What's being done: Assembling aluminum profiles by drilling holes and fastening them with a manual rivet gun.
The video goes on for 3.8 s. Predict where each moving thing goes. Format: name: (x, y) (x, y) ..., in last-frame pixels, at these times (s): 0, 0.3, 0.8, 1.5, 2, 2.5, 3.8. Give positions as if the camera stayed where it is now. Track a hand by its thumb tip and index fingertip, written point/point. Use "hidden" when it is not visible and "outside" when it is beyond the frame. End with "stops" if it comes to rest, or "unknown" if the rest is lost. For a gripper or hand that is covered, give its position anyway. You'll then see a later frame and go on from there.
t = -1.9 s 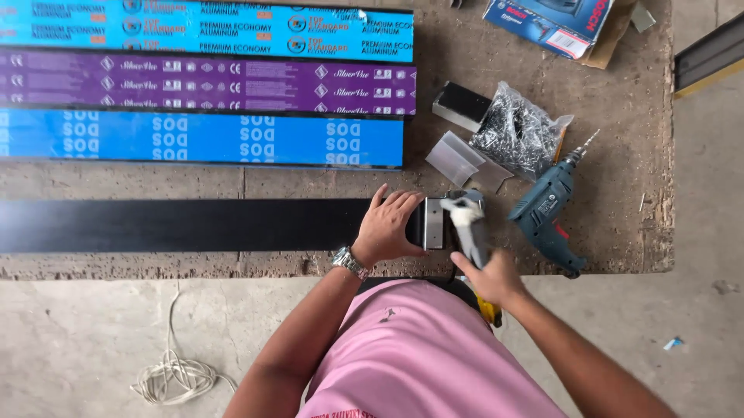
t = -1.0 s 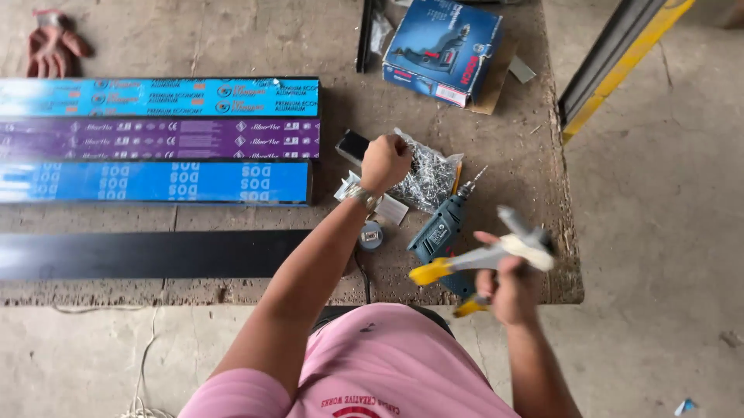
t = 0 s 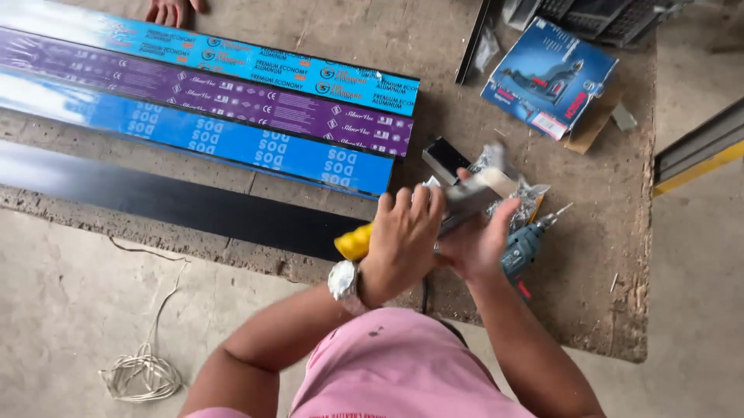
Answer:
hand rivet gun with yellow handles: (442, 211) (336, 147) (320, 150) stops
teal corded electric drill: (522, 248) (522, 248) (530, 281) (435, 296) (425, 279) (405, 259) (405, 263)
left hand: (440, 266)/(436, 193) (344, 171)/(349, 142) (366, 268)/(380, 201) (391, 280)/(396, 221) stops
right hand: (513, 203)/(458, 172) (456, 266)/(531, 233) (515, 309)/(526, 283) (429, 324)/(450, 279) (411, 307)/(437, 260) (396, 280)/(412, 249) (400, 282)/(413, 244)

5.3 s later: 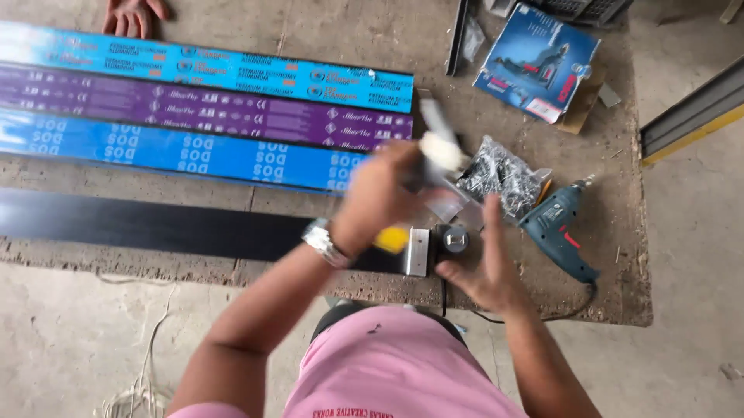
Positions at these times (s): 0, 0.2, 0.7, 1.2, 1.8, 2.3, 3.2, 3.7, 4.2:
hand rivet gun with yellow handles: (421, 180) (514, 256) (460, 313) (465, 311) (472, 308) (475, 310) (474, 317) (459, 313) (472, 216)
left hand: (444, 201)/(423, 166) (446, 266)/(460, 215) (411, 277)/(411, 218) (404, 275)/(409, 224) (404, 275)/(408, 224) (404, 275)/(408, 224) (406, 274)/(409, 223) (405, 274)/(410, 222) (401, 280)/(410, 217)
right hand: (440, 260)/(480, 208) (484, 279)/(478, 259) (458, 325)/(450, 323) (443, 319)/(462, 311) (460, 318)/(467, 290) (456, 321)/(463, 286) (458, 325)/(463, 287) (427, 312)/(454, 309) (447, 220)/(472, 226)

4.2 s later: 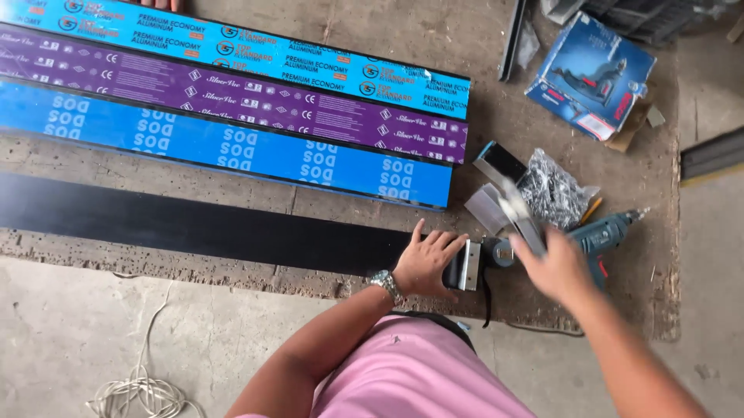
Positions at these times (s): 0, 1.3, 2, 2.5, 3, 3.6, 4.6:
hand rivet gun with yellow handles: (535, 238) (380, 162) stops
teal corded electric drill: (600, 238) (683, 272) (647, 290) stops
long black aluminum profile with end bracket: (238, 233) (370, 246) (380, 254) (332, 240) stops
short black aluminum tube offcut: (501, 164) (501, 164) (501, 164) (501, 164) (501, 164) (501, 164) (584, 278)
left hand: (455, 298)/(466, 234) (501, 298)/(521, 242) (518, 279)/(508, 224) (453, 241)/(441, 214) (455, 244)/(442, 213) (451, 243)/(440, 217) (580, 314)/(601, 256)
right hand: (508, 240)/(531, 246) (646, 308)/(701, 266) (655, 323)/(689, 273) unknown

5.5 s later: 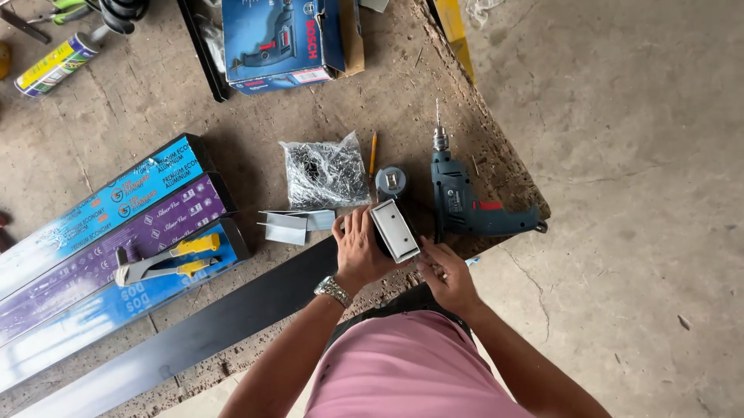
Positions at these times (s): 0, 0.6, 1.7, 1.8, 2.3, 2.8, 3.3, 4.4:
short black aluminum tube offcut: (393, 231) (394, 230) (395, 234) (395, 234) (396, 232) (397, 233) (397, 232) (322, 261)
left hand: (414, 268)/(375, 208) (410, 268)/(380, 206) (412, 273)/(380, 209) (414, 273)/(378, 208) (413, 271)/(379, 209) (407, 270)/(377, 210) (413, 264)/(378, 209) (327, 287)/(299, 232)
right hand: (421, 264)/(420, 238) (424, 256)/(425, 237) (421, 254)/(422, 238) (421, 257)/(424, 238) (408, 259)/(419, 243) (410, 266)/(419, 247) (401, 274)/(419, 237) (386, 198)/(406, 214)

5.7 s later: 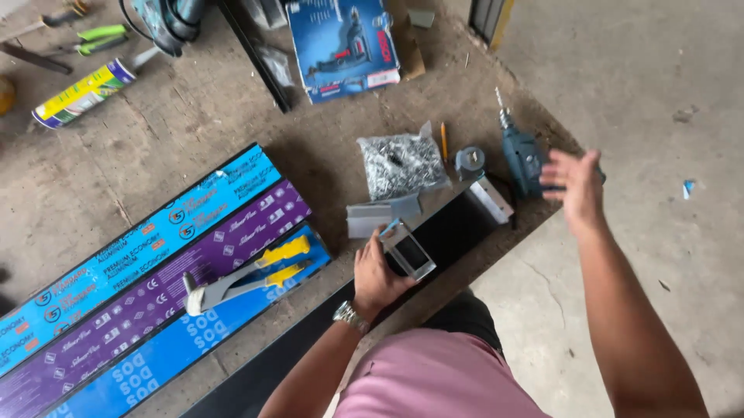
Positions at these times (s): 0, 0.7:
short black aluminum tube offcut: (407, 252) (498, 193)
left hand: (428, 277)/(386, 222) (522, 223)/(472, 177)
right hand: (590, 153)/(548, 153) (530, 200)/(517, 193)

